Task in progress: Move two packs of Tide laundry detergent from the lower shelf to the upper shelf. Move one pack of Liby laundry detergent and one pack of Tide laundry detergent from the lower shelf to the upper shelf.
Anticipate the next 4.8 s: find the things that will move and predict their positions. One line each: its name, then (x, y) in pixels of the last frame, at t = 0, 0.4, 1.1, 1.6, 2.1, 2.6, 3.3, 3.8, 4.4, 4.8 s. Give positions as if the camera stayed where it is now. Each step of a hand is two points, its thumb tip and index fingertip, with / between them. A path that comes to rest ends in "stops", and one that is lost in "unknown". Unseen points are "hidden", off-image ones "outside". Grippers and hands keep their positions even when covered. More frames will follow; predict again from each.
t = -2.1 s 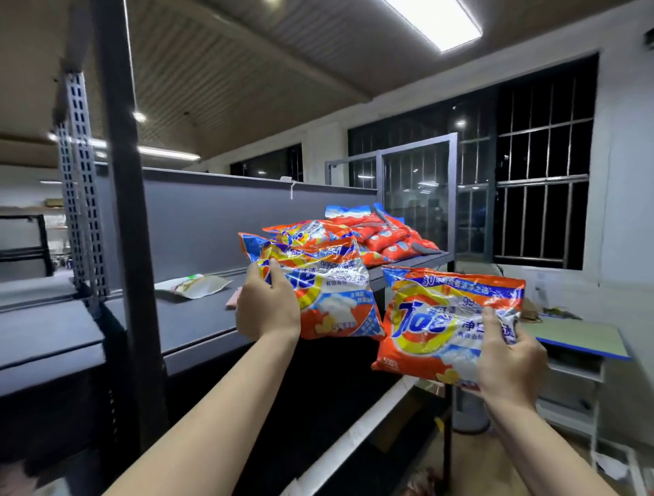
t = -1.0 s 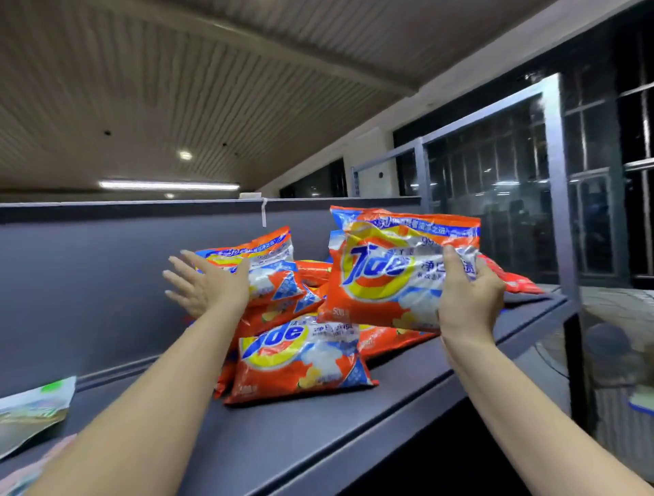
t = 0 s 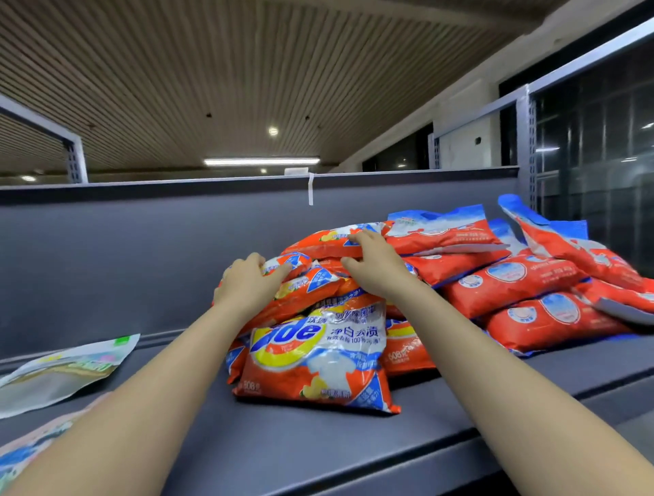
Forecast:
orange Tide detergent bag: (278, 268) (263, 275) stops
left hand: (287, 261)/(264, 263) (223, 304)/(209, 331) outside unknown
right hand: (344, 256)/(350, 232) (313, 276)/(318, 264) outside unknown

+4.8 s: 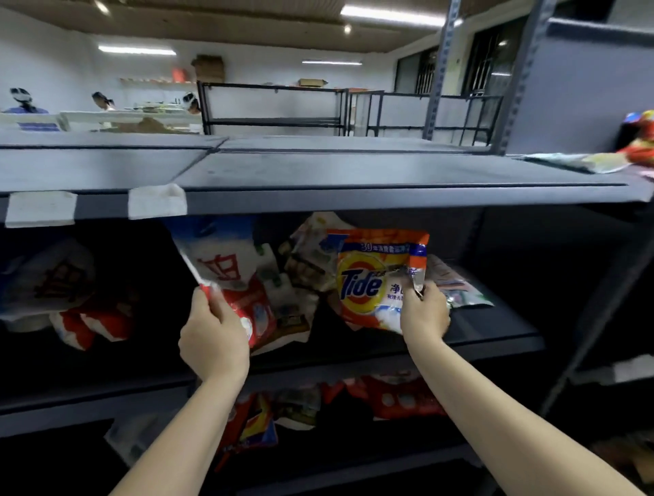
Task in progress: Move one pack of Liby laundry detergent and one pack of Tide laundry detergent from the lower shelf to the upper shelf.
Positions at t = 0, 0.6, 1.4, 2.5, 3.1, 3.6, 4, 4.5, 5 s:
red, white and blue Liby detergent bag: (227, 281) (487, 310) outside outside outside outside outside outside outside
orange Tide detergent bag: (380, 279) outside outside outside outside outside outside stops
left hand: (209, 287)/(219, 307) (492, 324)/(470, 337) outside outside unknown
right hand: (410, 276)/(409, 294) outside outside outside outside outside outside outside outside

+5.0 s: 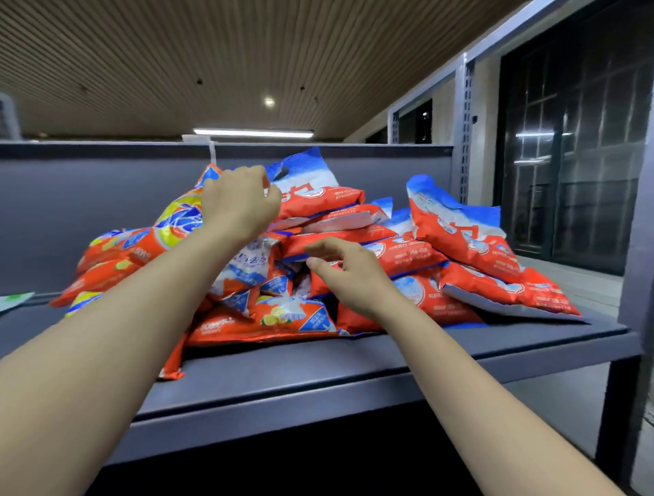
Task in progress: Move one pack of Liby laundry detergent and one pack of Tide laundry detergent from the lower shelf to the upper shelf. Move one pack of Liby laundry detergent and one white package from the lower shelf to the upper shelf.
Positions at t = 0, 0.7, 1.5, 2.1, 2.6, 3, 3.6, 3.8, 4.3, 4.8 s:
left hand: (268, 180)/(263, 182) (207, 257)/(216, 249) (40, 280)/(68, 273) outside unknown
right hand: (310, 259)/(303, 250) (287, 278)/(279, 265) (178, 291)/(190, 271) outside unknown

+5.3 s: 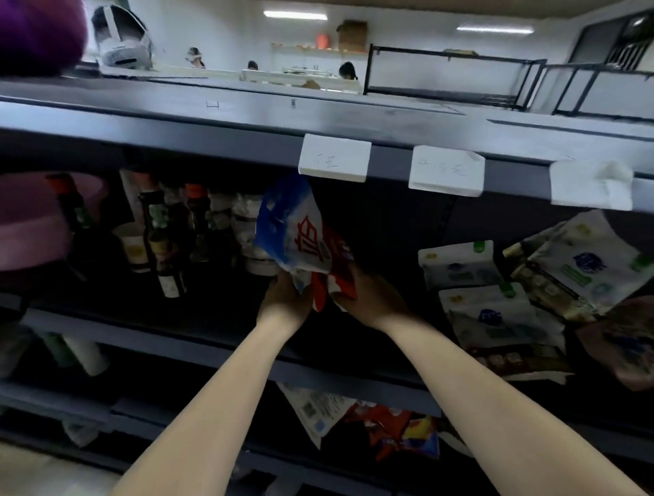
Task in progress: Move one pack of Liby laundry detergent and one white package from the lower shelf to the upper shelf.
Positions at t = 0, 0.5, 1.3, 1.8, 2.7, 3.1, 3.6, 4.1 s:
red, white and blue Liby detergent bag: (294, 235) (285, 234) (302, 247) (373, 287) outside hidden hidden hidden
white-backed detergent bag: (339, 264) (358, 255) (434, 274) (586, 381) hidden hidden hidden hidden
left hand: (313, 279)/(298, 265) (309, 272)/(311, 279) (286, 275)/(292, 276) (339, 297)/(342, 333) outside unknown
right hand: (330, 289)/(339, 254) (368, 274)/(367, 278) (458, 288)/(449, 292) (649, 430)/(618, 454) unknown

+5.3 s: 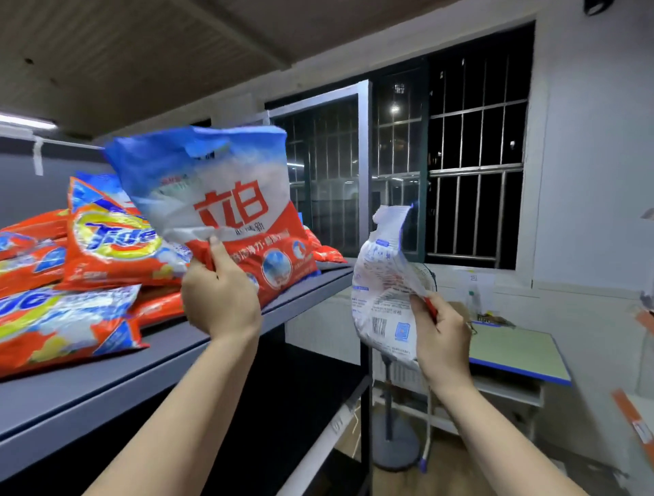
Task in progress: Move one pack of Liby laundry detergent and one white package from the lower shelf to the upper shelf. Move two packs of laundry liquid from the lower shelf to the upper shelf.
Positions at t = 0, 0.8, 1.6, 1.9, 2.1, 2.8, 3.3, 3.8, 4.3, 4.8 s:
red, white and blue Liby detergent bag: (220, 213) (234, 189) (228, 204) (231, 204) (231, 204) (231, 204) (231, 204) (231, 204) hidden hidden
white-backed detergent bag: (390, 288) (355, 206) (247, 196) (258, 196) (261, 201) (269, 211) (271, 214) (271, 214) hidden hidden
left hand: (201, 238)/(213, 258) (237, 188)/(211, 176) (246, 209)/(234, 195) (252, 209)/(243, 207) (254, 218)/(244, 219) (249, 231)/(238, 229) (212, 250)/(199, 249) (33, 464)/(12, 471) unknown
right hand: (413, 297)/(404, 295) (369, 212)/(367, 215) (277, 219)/(263, 209) (282, 220)/(273, 204) (284, 222)/(275, 205) (281, 223)/(274, 212) (272, 251)/(263, 237) (192, 402)/(169, 379) outside unknown

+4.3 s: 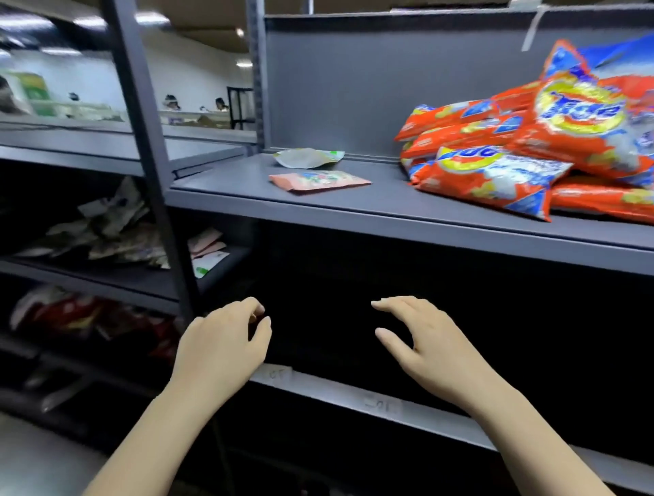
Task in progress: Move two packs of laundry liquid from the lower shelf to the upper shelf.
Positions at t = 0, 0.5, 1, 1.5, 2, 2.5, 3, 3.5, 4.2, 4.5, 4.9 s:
white and gold laundry pouch: hidden (56, 238) (56, 238) (56, 238) (56, 238) (56, 238) (57, 238) (52, 226) (33, 213) (12, 217) (6, 215)
white and gold laundry pouch: (121, 208) (121, 208) (121, 208) (121, 208) (121, 208) (121, 208) (119, 211) (105, 207) (105, 214) (75, 227) (47, 236)
left hand: (266, 310)/(264, 306) (133, 286)/(133, 281) (39, 268)/(42, 268) outside outside (8, 237)/(14, 235) (51, 243)/(53, 238) (42, 220)/(42, 214) (18, 204)/(29, 206) (9, 209)/(2, 217) (7, 205)/outside
right hand: (377, 328)/(368, 301) (212, 302)/(209, 282) (104, 288)/(104, 274) (44, 262)/(57, 250) (46, 243)/(64, 233) (79, 229)/(92, 222) (106, 218)/(125, 213) (99, 202)/(113, 203) (99, 217)/(101, 219) (68, 235)/(63, 237) (36, 250)/(35, 249)

